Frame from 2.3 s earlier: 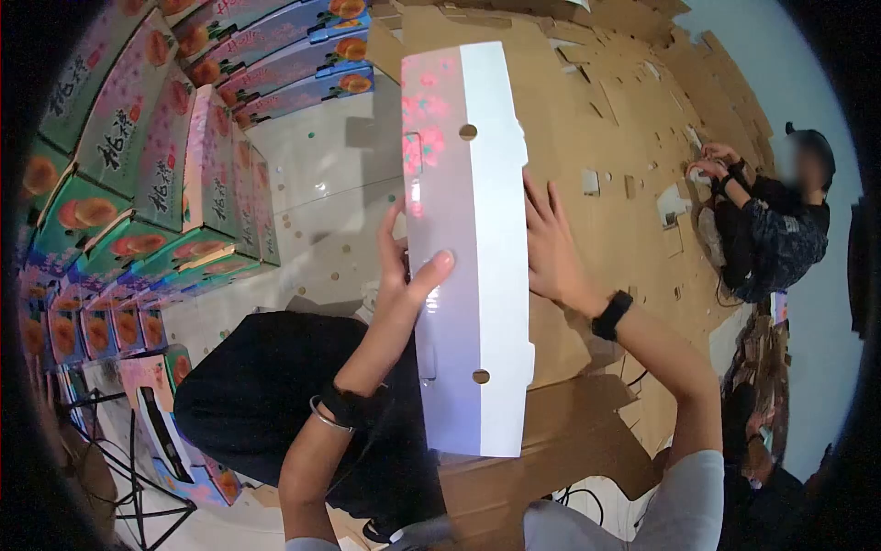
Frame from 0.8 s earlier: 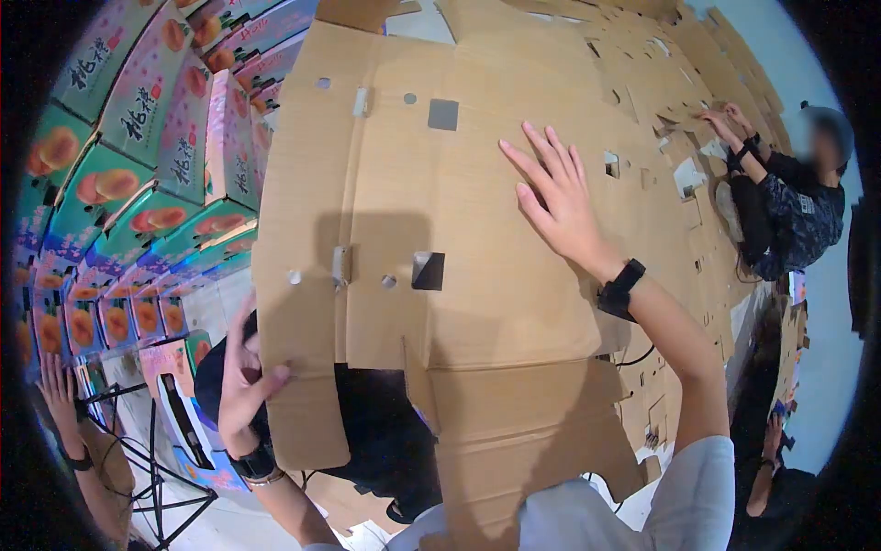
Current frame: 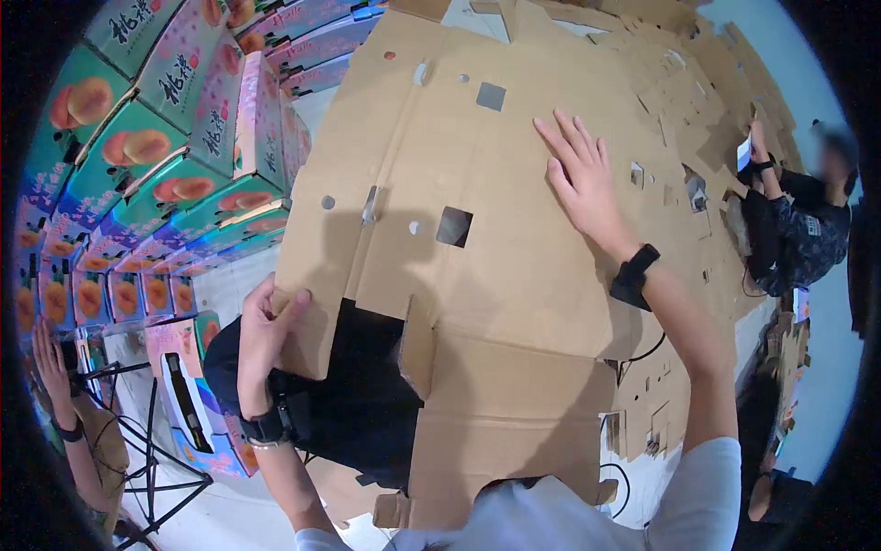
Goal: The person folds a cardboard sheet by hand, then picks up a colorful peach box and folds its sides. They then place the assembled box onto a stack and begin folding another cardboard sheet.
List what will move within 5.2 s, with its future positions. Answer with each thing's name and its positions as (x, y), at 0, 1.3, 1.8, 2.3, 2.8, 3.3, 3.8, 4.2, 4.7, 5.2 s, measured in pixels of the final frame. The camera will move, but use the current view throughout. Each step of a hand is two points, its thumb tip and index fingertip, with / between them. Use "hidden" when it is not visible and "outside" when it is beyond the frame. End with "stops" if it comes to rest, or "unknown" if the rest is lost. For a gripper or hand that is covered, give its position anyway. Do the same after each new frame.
flat die-cut cardboard box sheet: (523, 214) (519, 215) (513, 221) (516, 218) (522, 217) (530, 205) (538, 192) stops
left hand: (306, 300)/(299, 274) (376, 397)/(372, 349) (429, 486)/(405, 469) (412, 478)/(396, 477) (453, 387)/(455, 357) (465, 131)/(451, 83) (453, 127)/(440, 88) (477, 91)/(467, 71) (507, 72)/(491, 40) (449, 56)/(443, 26)

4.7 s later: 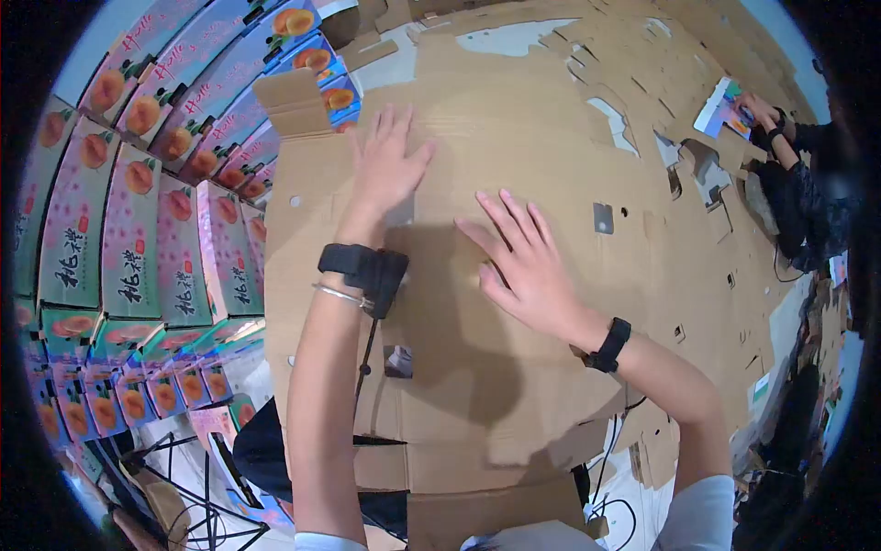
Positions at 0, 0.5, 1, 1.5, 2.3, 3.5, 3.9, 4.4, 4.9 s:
flat die-cut cardboard box sheet: (482, 289) (480, 291) (479, 292) (481, 294) (489, 287) (477, 312) (486, 303) (500, 290) (505, 290)
left hand: (431, 145)/(408, 108) (357, 157)/(339, 125) (356, 149)/(327, 126) (351, 160)/(334, 142) (385, 430)/(379, 384) (479, 502)/(499, 471) (477, 488)/(498, 461) (291, 389)/(268, 364) (308, 368)/(313, 363)

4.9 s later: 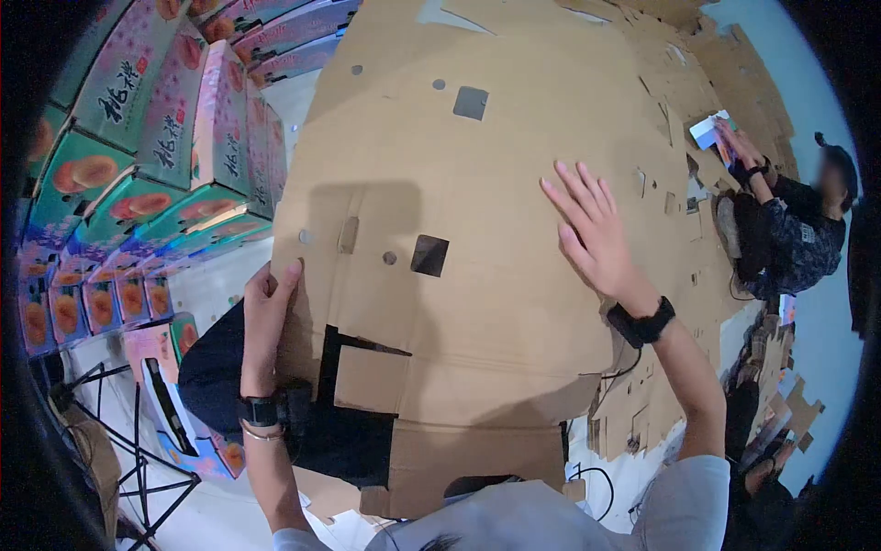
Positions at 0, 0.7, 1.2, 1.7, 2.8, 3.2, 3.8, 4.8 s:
flat die-cut cardboard box sheet: (516, 220) (524, 217) (523, 216) (526, 206) (821, 184) (717, 266) (665, 280) (667, 260)
left hand: (296, 263)/(299, 262) (296, 264)/(299, 259) (302, 268)/(302, 258) (299, 271)/(300, 267) (604, 266)/(592, 222) (607, 461)/(618, 441) (583, 406)/(593, 389) (628, 346)/(634, 337)
right hand: (568, 225)/(550, 183) (566, 366)/(572, 332) (653, 307)/(668, 275) (661, 333)/(654, 327) unknown

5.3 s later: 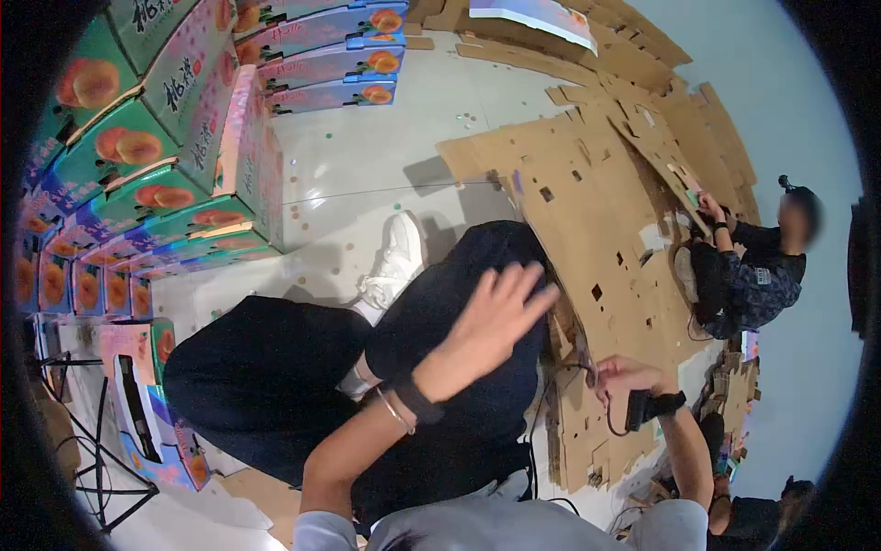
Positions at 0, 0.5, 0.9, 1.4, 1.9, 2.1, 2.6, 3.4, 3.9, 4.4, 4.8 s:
flat die-cut cardboard box sheet: (608, 241) (603, 249) (603, 249) (606, 242) (597, 238) (591, 226) (600, 230) (632, 333) (639, 325) (639, 314) (630, 309)
left hand: (510, 317)/(544, 285) (541, 368)/(563, 350) (510, 478)/(514, 472) (477, 398)/(480, 388) (437, 407)/(438, 400) (430, 399)/(430, 389) (418, 403)/(418, 394) (423, 411)/(420, 369) (427, 387)/(417, 364) (433, 379)/(427, 362) (432, 376)/(427, 367)
right hand: (601, 389)/(595, 394) (506, 462)/(504, 459) (607, 334)/(589, 347) (584, 282)/(547, 281) (560, 277)/(539, 285) (547, 266)/(556, 237) (554, 286)/(551, 271) (716, 432)/(722, 417) (564, 269)/(578, 256) (570, 270)/(594, 251) (566, 319)/(590, 291)

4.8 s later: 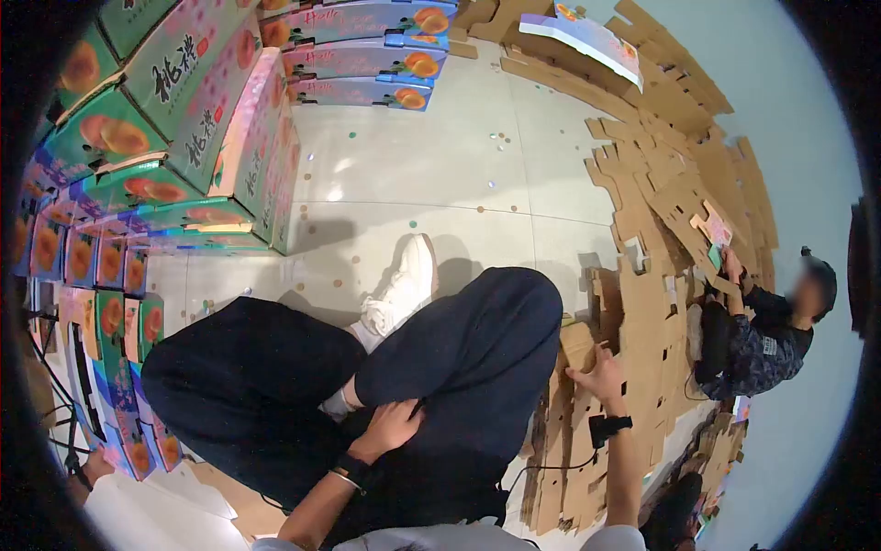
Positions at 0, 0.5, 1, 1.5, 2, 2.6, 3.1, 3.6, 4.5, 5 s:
flat die-cut cardboard box sheet: (636, 372) (620, 382) (619, 382) (621, 373) (628, 375) (712, 409) (625, 388) (634, 383) (667, 401) (621, 390)
right hand: (569, 371)/(599, 345) (553, 374)/(583, 349) (543, 377)/(576, 351) (551, 357)/(582, 338) (561, 355)/(591, 337) (684, 421)/(722, 397) (546, 372)/(577, 340) (596, 369)/(620, 349) (591, 380)/(610, 348) (553, 372)/(587, 340)

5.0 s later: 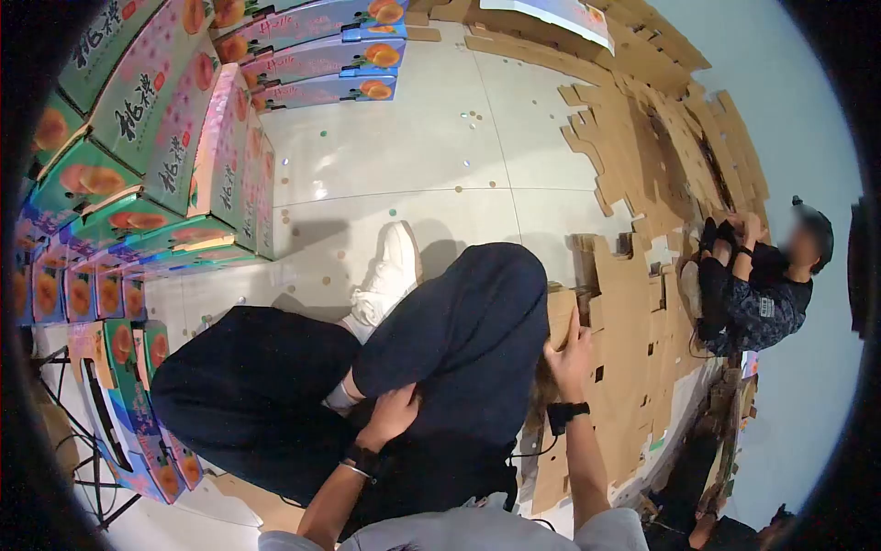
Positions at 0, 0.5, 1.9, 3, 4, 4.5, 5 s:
left hand: (418, 396)/(414, 383) (419, 396)/(415, 386) (416, 398)/(417, 377) (410, 411)/(404, 419) (415, 400)/(413, 389) (417, 402)/(414, 395) (416, 407)/(407, 404)
right hand: (549, 343)/(579, 308) (543, 332)/(575, 306) (545, 302)/(554, 279) (583, 254)/(583, 230) (582, 255)/(581, 228) (583, 256)/(577, 225) (582, 252)/(581, 234)

